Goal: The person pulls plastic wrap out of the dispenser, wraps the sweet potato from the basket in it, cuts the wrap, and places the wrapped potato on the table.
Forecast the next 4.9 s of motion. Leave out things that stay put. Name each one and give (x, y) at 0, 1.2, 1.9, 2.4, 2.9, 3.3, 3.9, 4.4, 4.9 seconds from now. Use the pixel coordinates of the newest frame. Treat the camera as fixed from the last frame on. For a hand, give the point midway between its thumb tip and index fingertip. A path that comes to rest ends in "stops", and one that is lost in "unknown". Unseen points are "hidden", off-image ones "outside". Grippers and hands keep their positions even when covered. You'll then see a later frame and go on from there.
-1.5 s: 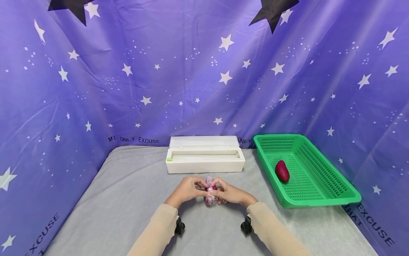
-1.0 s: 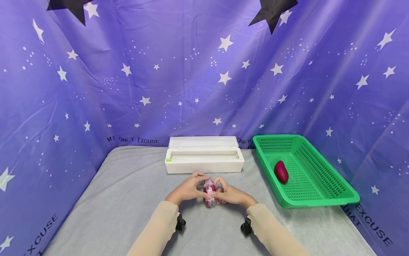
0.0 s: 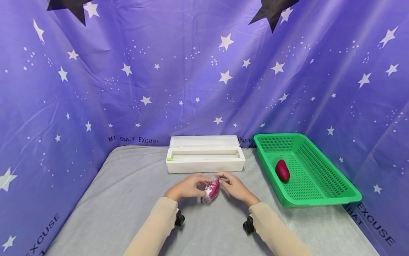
plastic-wrapped purple sweet potato: (212, 191) (213, 190) (214, 177) (210, 177) (209, 177) (209, 178) (205, 178) (196, 176) (183, 175)
left hand: (213, 189) (206, 192) (208, 176) (204, 178) (202, 178) (203, 179) (199, 177) (190, 177) (175, 177)
right hand: (220, 179) (224, 193) (224, 179) (221, 180) (217, 182) (218, 175) (214, 175) (206, 171) (198, 177)

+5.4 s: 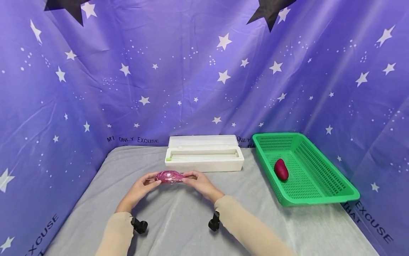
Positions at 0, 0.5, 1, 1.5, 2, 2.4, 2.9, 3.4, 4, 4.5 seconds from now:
plastic-wrapped purple sweet potato: (170, 177) (160, 174) (152, 170) (150, 172) (149, 172) (149, 173) (143, 175) stops
left hand: (161, 179) (149, 175) (141, 172) (141, 174) (141, 174) (140, 173) (138, 174) (140, 167) (160, 162) (174, 160)
right hand: (185, 179) (173, 179) (165, 176) (164, 180) (164, 181) (164, 180) (169, 177) (179, 170) (201, 161) (226, 154)

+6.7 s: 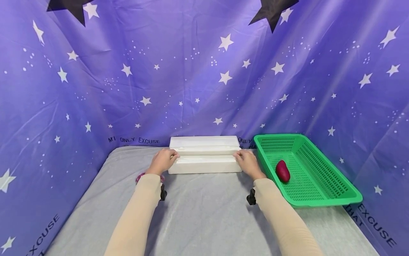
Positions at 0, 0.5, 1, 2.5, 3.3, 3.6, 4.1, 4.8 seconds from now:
sheet of clear plastic wrap: (206, 155) (206, 155) (207, 152) (208, 146) (209, 144) (208, 143) (209, 139) (210, 135)
left hand: (181, 158) (180, 157) (180, 156) (178, 145) (177, 139) (176, 135) (176, 128) (174, 121)
right hand: (238, 156) (238, 156) (239, 151) (245, 138) (248, 133) (249, 130) (253, 126) (257, 120)

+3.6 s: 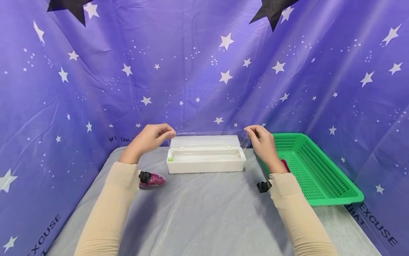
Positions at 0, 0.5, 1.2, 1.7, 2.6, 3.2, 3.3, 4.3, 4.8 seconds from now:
sheet of clear plastic wrap: (209, 142) (210, 138) (211, 134) (211, 139) (210, 156) (208, 172) (208, 176) (208, 188) (208, 193)
left hand: (176, 135) (176, 127) (174, 121) (174, 129) (175, 150) (179, 172) (179, 177) (178, 209) (179, 218)
right hand: (250, 130) (254, 125) (258, 119) (257, 127) (251, 147) (243, 167) (241, 173) (246, 206) (247, 214)

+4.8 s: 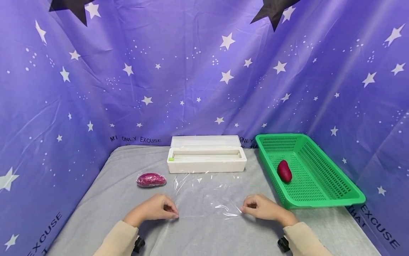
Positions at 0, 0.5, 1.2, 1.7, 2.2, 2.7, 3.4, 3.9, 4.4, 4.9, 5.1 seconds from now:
purple sweet potato: (284, 171) (284, 171) (284, 171) (284, 171) (284, 171) (284, 171) (284, 171) (285, 171) (287, 172) (291, 166) (291, 163)
left hand: (179, 218) (178, 219) (180, 204) (186, 194) (196, 189) (203, 188) (215, 188) (222, 187) (227, 184) (227, 180) (227, 178)
right hand: (247, 215) (245, 216) (247, 196) (261, 173) (276, 158) (282, 155) (289, 162) (290, 166) (292, 170) (297, 165) (297, 162)

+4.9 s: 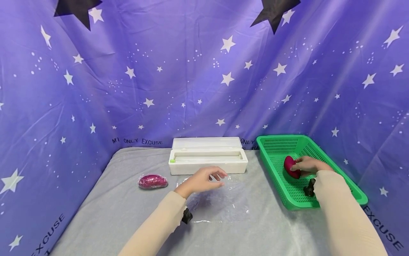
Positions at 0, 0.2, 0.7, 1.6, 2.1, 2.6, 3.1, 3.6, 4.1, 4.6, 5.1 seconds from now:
purple sweet potato: (292, 167) (293, 164) (286, 158) (256, 165) (243, 174) (235, 178) (225, 177) (221, 183) (214, 198) (214, 207) (213, 209)
left hand: (229, 181) (228, 179) (228, 175) (233, 169) (238, 168) (234, 175) (223, 177) (216, 183) (211, 199) (209, 208) (208, 209)
right hand: (298, 166) (298, 163) (292, 158) (262, 166) (249, 175) (241, 180) (236, 180) (231, 185) (225, 201) (223, 209) (224, 210)

